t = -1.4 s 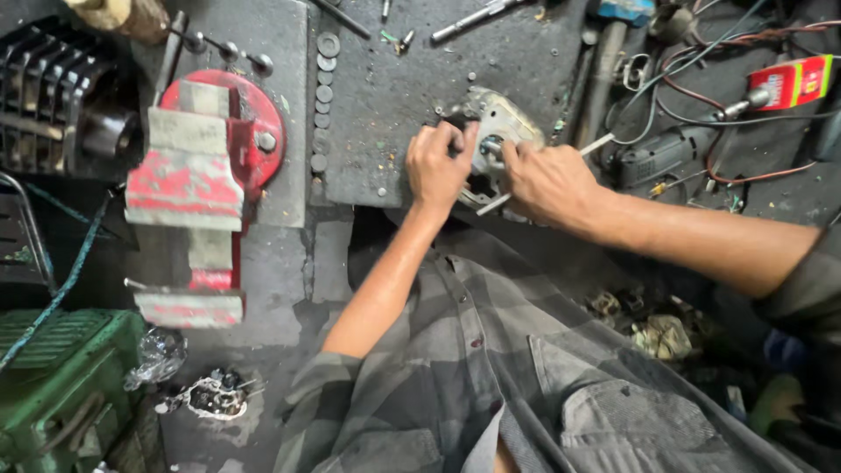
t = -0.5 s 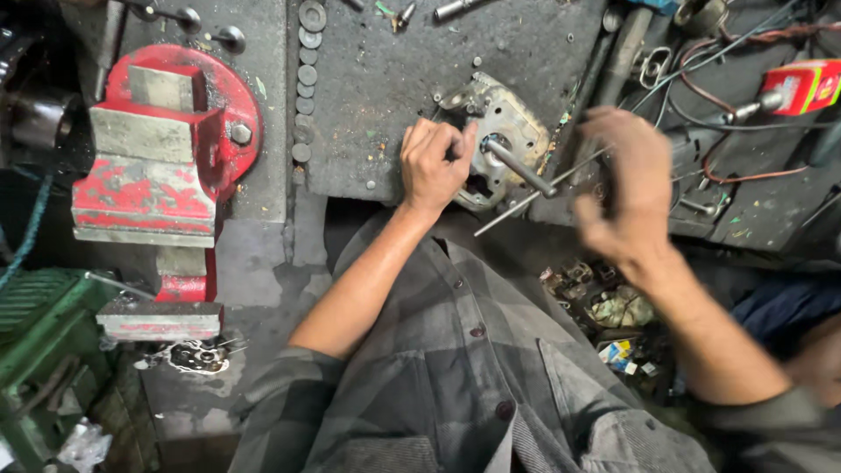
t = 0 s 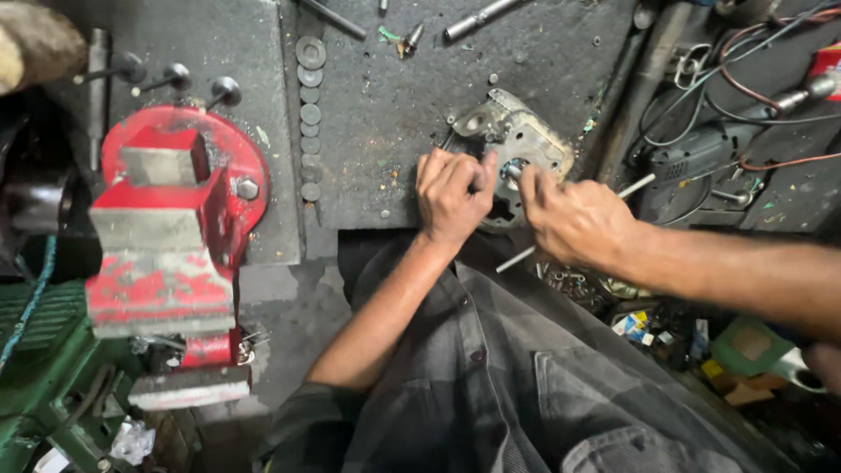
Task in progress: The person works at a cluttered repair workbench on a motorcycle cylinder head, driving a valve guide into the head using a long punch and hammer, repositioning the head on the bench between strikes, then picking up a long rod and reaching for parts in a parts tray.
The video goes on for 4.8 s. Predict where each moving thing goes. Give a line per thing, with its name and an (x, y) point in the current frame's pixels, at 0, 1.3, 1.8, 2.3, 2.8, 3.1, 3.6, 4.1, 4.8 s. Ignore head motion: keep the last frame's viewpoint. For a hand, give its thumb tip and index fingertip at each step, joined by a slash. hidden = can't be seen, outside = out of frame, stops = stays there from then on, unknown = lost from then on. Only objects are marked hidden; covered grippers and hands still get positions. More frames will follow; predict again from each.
T-handle valve seat cutter: (545, 200) (549, 207) (556, 213) (533, 197) (573, 229) (546, 212) (558, 217) stops
grey motorcycle cylinder head: (513, 158) (518, 160) (526, 181) (523, 160) (526, 179) (518, 178) (520, 170) (520, 182) (520, 172)
left hand: (494, 155)/(475, 185) (500, 163)/(483, 191) (499, 165)/(480, 193) (498, 163)/(481, 192) (500, 162)/(482, 189) (495, 167)/(477, 194) stops
right hand: (548, 214)/(543, 173) (534, 203)/(526, 197) (585, 258)/(569, 211) (530, 221)/(535, 208) (625, 242)/(665, 192) (528, 229)/(537, 199) (552, 193)/(533, 200) (544, 248)/(548, 191) (560, 191)/(530, 189)

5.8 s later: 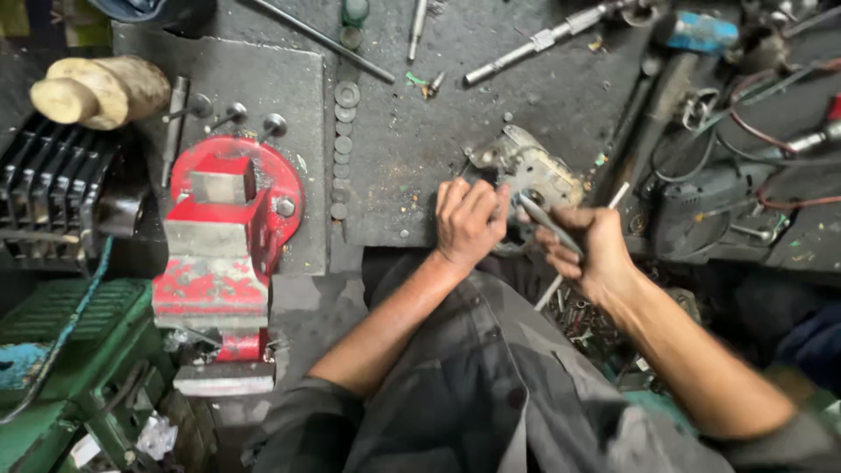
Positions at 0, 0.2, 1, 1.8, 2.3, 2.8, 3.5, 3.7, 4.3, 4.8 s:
T-handle valve seat cutter: (557, 231) (561, 230) (541, 228) (554, 221) (557, 229) (563, 237) (564, 233) (565, 230) (553, 225) (562, 228)
right hand: (556, 206)/(530, 217) (583, 210)/(563, 200) (541, 249)/(548, 214) (556, 234)/(556, 206) (545, 234)/(539, 218) (585, 283)/(571, 234) (555, 225)/(543, 211) (584, 221)/(577, 198) (546, 246)/(549, 198) (557, 220)/(540, 204)

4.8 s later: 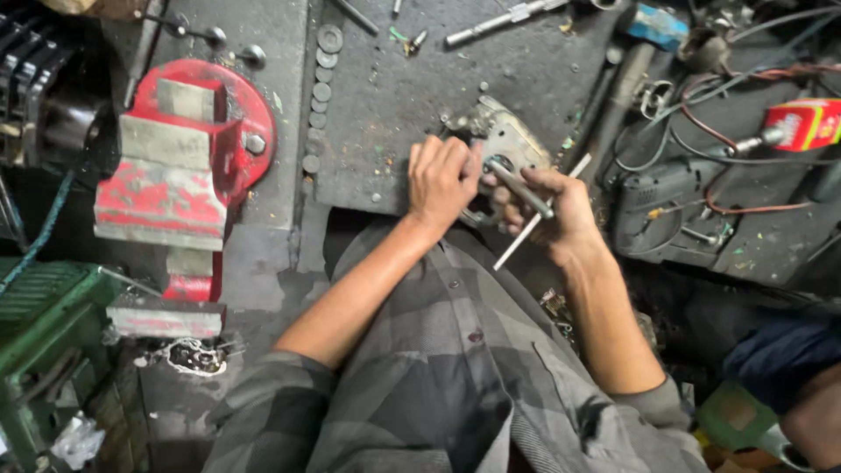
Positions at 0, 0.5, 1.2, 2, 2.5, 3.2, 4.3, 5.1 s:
T-handle valve seat cutter: (527, 196) (518, 191) (516, 192) (543, 145) (536, 150) (525, 178) (525, 198) (520, 199)
left hand: (480, 146)/(462, 166) (475, 145)/(458, 164) (477, 147)/(466, 155) (47, 203)/(43, 191) (45, 167)/(7, 150) (338, 222)/(331, 224) (461, 139)/(472, 119) (478, 141)/(469, 119)
right hand: (522, 183)/(508, 171) (504, 221)/(514, 178) (518, 171)/(498, 178) (551, 135)/(538, 131) (546, 144)/(534, 134) (606, 176)/(605, 127) (510, 186)/(507, 183) (508, 239)/(518, 183)

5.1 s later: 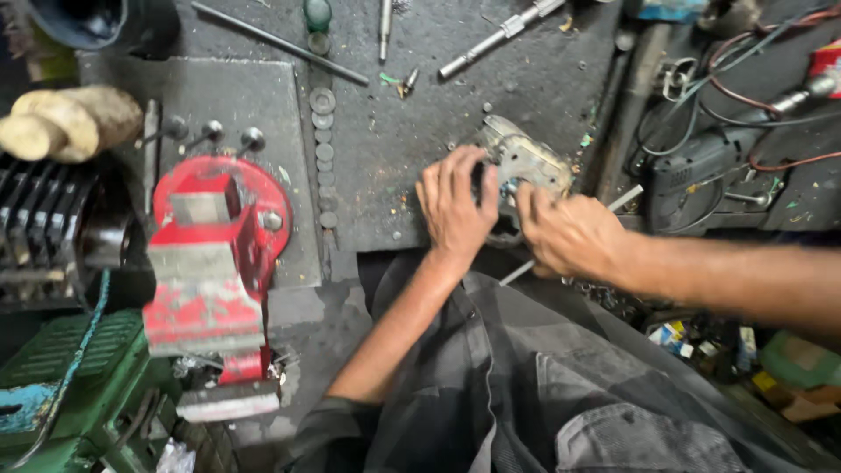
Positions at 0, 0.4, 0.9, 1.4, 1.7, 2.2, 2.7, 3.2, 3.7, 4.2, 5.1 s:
right hand: (539, 258)/(540, 201) (538, 213)/(535, 195) (551, 251)/(544, 201) (523, 226)/(536, 210) (557, 193)/(543, 182) (534, 219)/(536, 192) (549, 202)/(539, 196) (558, 264)/(546, 194) (532, 231)/(542, 207) (600, 247)/(638, 189) (558, 202)/(550, 181)

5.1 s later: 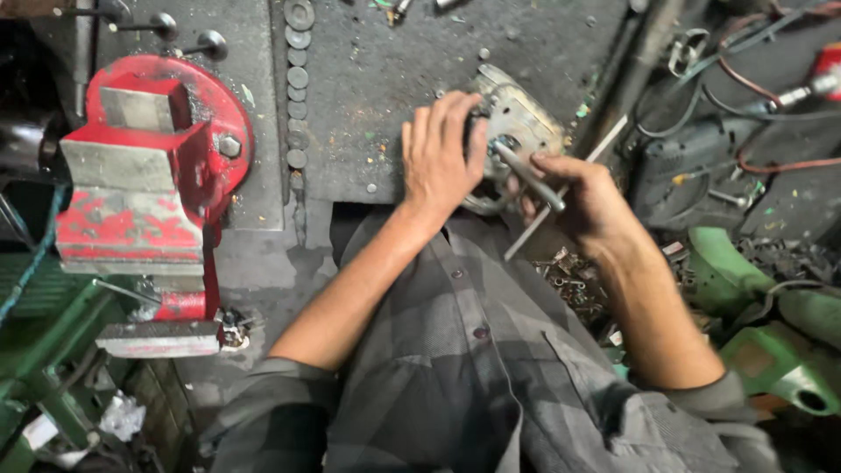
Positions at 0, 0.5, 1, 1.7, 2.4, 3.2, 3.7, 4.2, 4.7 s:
T-handle valve seat cutter: (539, 185) (535, 170) (537, 183) (522, 176) (539, 183) (529, 185) (528, 172) (520, 189) (540, 181)
right hand: (543, 167)/(537, 146) (516, 210)/(525, 158) (518, 170)/(520, 154) (513, 183)/(518, 148) (611, 167)/(670, 115) (511, 192)/(513, 172) (536, 230)/(530, 149) (505, 228)/(520, 170) (592, 166)/(662, 116)

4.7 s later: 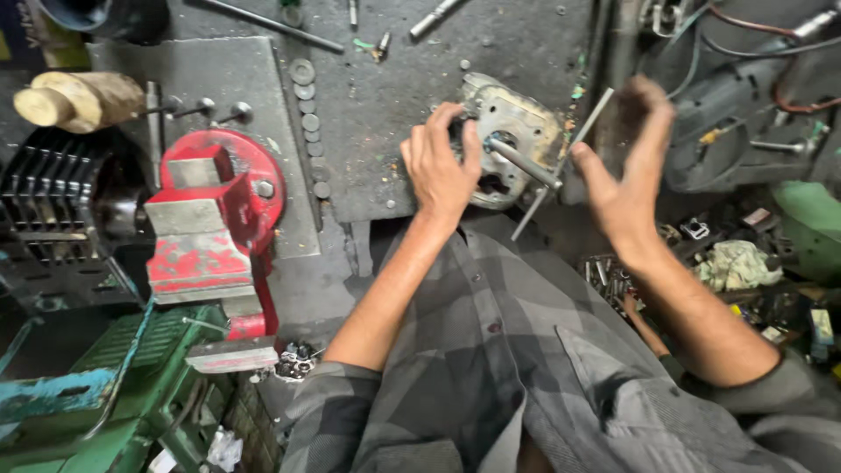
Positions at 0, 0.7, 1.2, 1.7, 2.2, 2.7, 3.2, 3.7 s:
T-handle valve seat cutter: (535, 168) (526, 176) (533, 170) (535, 178) (535, 169) (557, 191) (616, 196) (767, 45)
grey motorcycle cylinder head: (509, 142) (514, 148) (506, 139) (513, 143) (508, 135) (500, 132) (491, 135) (490, 135)
right hand: (581, 143)/(637, 82) (506, 202)/(534, 162) (579, 171)/(596, 116) (538, 211)/(529, 150) (541, 141)/(506, 148) (585, 226)/(561, 192) (629, 193)/(636, 179) (792, 68)/(775, 35)

